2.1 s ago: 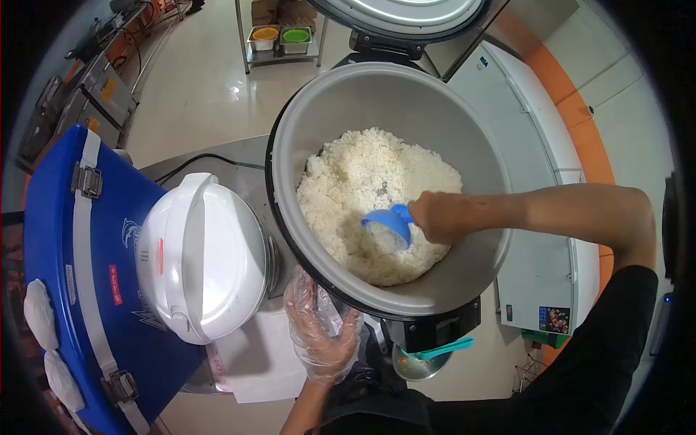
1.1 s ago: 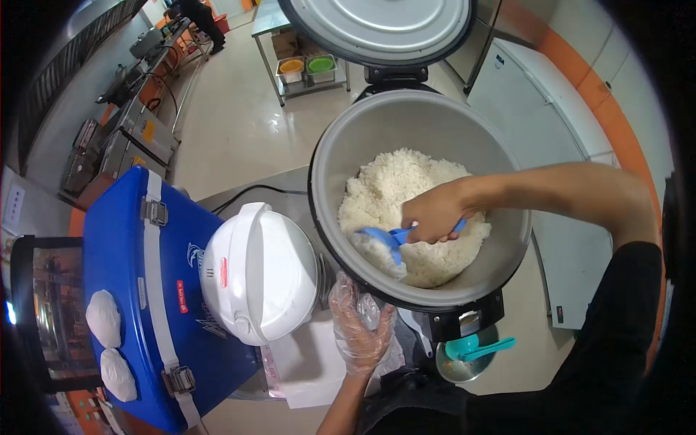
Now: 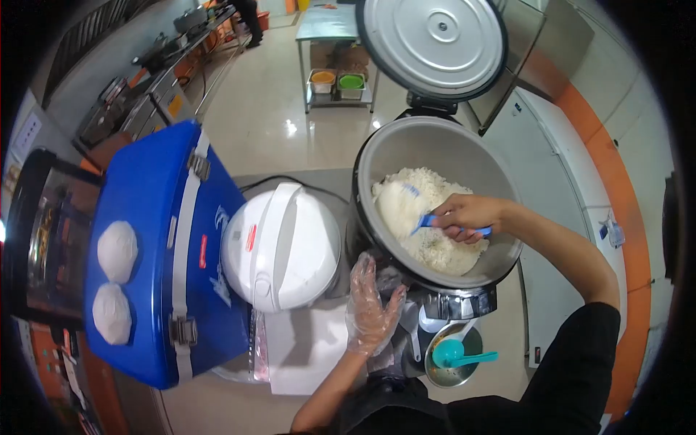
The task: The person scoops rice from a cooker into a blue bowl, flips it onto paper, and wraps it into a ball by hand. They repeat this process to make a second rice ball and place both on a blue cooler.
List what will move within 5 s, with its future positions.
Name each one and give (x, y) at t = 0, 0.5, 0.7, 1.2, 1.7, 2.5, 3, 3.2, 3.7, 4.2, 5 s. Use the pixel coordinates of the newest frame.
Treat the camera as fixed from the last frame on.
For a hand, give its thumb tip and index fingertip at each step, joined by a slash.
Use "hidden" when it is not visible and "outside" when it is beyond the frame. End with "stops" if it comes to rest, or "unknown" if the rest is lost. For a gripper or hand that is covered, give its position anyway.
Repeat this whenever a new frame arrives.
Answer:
blue plastic rice scoop: (409, 211) (420, 300) (334, 379) (320, 354) (318, 354) (309, 358) (312, 357) (379, 338) (385, 333) stops
scoopful of white rice: (398, 207) (391, 308) (322, 378) hidden hidden hidden hidden (307, 359) stops
left hand: (401, 286)/(371, 256) (307, 363)/(294, 346) (290, 363)/(284, 350) (284, 360)/(283, 350) (291, 344)/(297, 330) (297, 331)/(311, 321) (291, 338)/(301, 326) (273, 367)/(271, 354) (285, 394)/(285, 386) (273, 400)/(270, 389) (285, 397)/(285, 387)
right hand: (435, 226)/(441, 235) (450, 320)/(458, 336) (371, 383)/(368, 391) (343, 369)/(340, 350) (345, 367)/(335, 349) (344, 367)/(321, 356) (344, 368)/(337, 354) (379, 356)/(382, 346) (343, 388)/(345, 373) (343, 390)/(339, 384) (340, 390)/(342, 386)

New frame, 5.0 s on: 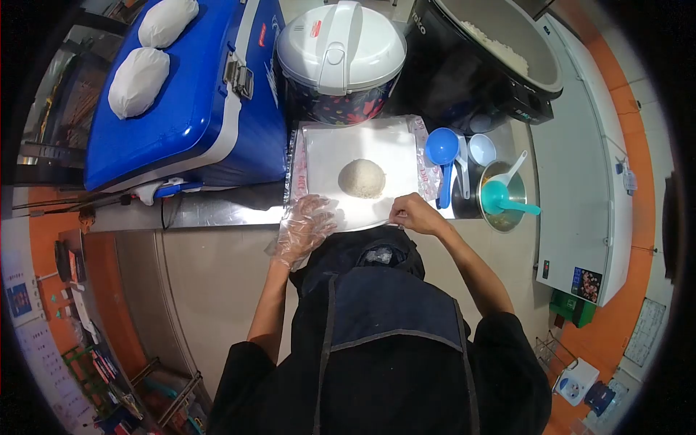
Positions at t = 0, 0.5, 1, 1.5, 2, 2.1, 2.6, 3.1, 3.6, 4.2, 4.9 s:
white wrapping paper sheet: (361, 177) (360, 170) (360, 167) (359, 165) (360, 163) (360, 164) (356, 175) (359, 178) stops
left hand: (331, 227)/(332, 213) (328, 216)/(334, 207) (320, 185)/(322, 170) (365, 207)/(375, 185) (372, 204)/(370, 180) (373, 204)/(370, 180) (374, 197)/(366, 175) (373, 189)/(366, 170) (368, 187)/(368, 176) (368, 185)/(371, 168) (369, 184)/(371, 167)
right hand: (393, 219)/(395, 215) (397, 201)/(401, 197) (398, 171)/(399, 170) (393, 157)/(394, 154) (381, 138)/(375, 131) (384, 139)/(377, 135) (387, 160)/(379, 155) (378, 162)/(373, 160) (380, 175)/(373, 164) (388, 175)/(375, 162) (393, 181)/(383, 167)

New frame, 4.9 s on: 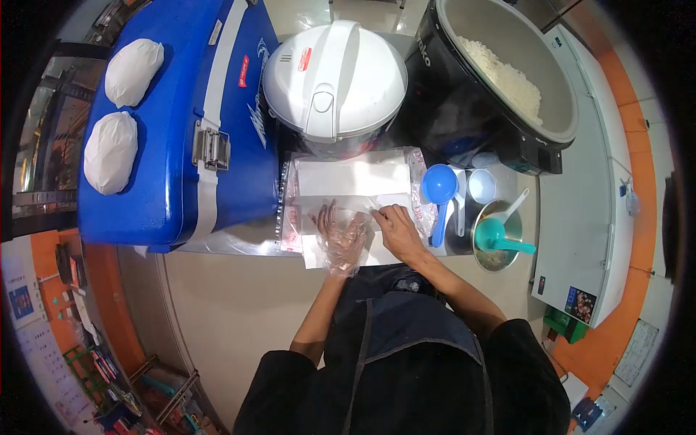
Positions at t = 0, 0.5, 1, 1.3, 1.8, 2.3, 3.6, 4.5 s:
left hand: (360, 225)/(362, 210) (352, 217)/(342, 210) (338, 228)/(343, 208) (334, 239)/(337, 221) (323, 227)/(331, 218) (334, 213)/(322, 193) (358, 217)/(341, 203) (341, 222)/(348, 212)
right hand: (384, 224)/(375, 210) (384, 224)/(364, 204) (383, 221)/(370, 205) (383, 227)/(381, 212) (390, 226)/(380, 212) (379, 210)/(384, 191) (373, 214)/(379, 211) (382, 209)/(369, 199)

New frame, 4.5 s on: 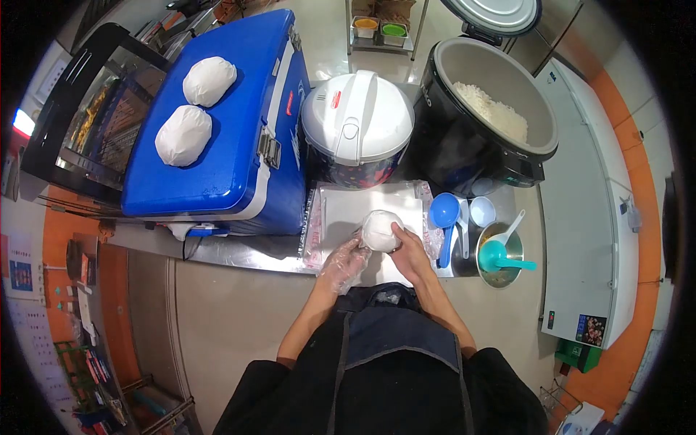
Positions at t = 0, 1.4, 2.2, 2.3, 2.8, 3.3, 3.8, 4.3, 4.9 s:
blue plastic rice scoop: (445, 217) (445, 217) (445, 217) (445, 217) (445, 212) (429, 224) (500, 98) (482, 132) (457, 129)
white wrapping paper sheet: (381, 231) (372, 229) (141, 148) stops
scoopful of white rice: hidden hidden hidden hidden hidden hidden hidden (479, 125) (459, 119)
left hand: (359, 239)/(365, 231) (345, 240)/(340, 207) (146, 145)/(123, 134) (151, 146)/(131, 135) (195, 257)/(170, 237) (384, 190)/(365, 169) (468, 154)/(446, 126) (464, 152)/(443, 127) (462, 154)/(441, 127)
right hand: (395, 222)/(384, 218) (392, 208)/(368, 206) (130, 139)/(139, 141) (143, 135)/(154, 128) (452, 211)/(457, 205) (460, 241)/(464, 224) (522, 97)/(513, 83) (501, 117)/(503, 124) (484, 116)/(486, 122)

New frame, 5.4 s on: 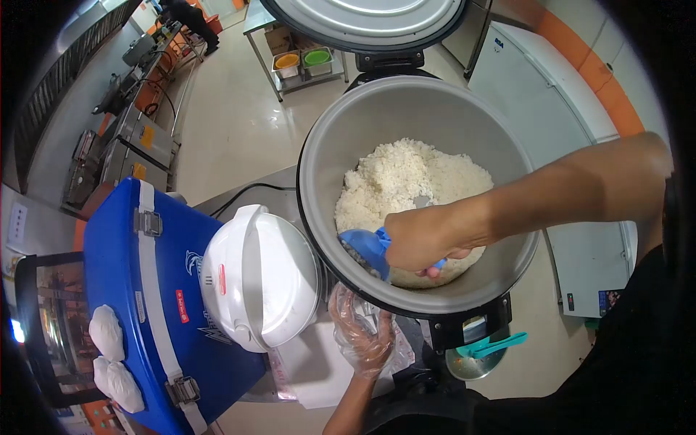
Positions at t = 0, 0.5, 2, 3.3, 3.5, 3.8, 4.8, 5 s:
blue plastic rice scoop: (369, 249) (380, 240) (325, 380) (354, 377) (403, 349) (394, 331) stops
scoopful of white rice: (359, 257) (371, 239) hidden (331, 367) stops
left hand: (385, 304)/(347, 287) (386, 306)/(345, 286) (306, 363)/(308, 348) (290, 355)/(294, 347) (296, 391)/(294, 379) (308, 406)/(301, 394) (311, 416)/(301, 404) (311, 415)/(302, 404)
right hand: (401, 258)/(410, 267) (417, 231)/(429, 235) (355, 387)/(342, 375) (381, 386)/(376, 377) (406, 367)/(410, 354) (405, 346)/(417, 335) (368, 402)/(360, 396) (363, 399)/(361, 397)

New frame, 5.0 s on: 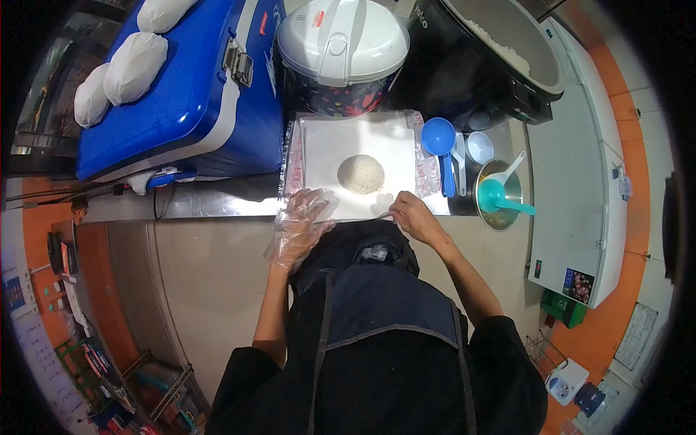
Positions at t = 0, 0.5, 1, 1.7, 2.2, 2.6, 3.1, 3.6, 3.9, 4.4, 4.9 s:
left hand: (331, 220)/(327, 198) (332, 217)/(331, 209) (331, 215)/(332, 208) (330, 215)/(325, 204) (338, 208)/(336, 200) (319, 181)/(326, 168) (351, 206)/(361, 188) (366, 201)/(370, 179) (365, 199)/(367, 176) (362, 193)/(368, 173) (361, 183)/(367, 170)
right hand: (393, 211)/(391, 208) (390, 216)/(390, 210) (375, 224)/(374, 211) (378, 210)/(372, 201) (375, 214)/(375, 210) (396, 183)/(397, 181) (394, 168)/(395, 169) (372, 139)/(372, 124) (370, 133)/(372, 127) (377, 168)/(376, 165) (385, 178)/(379, 172)

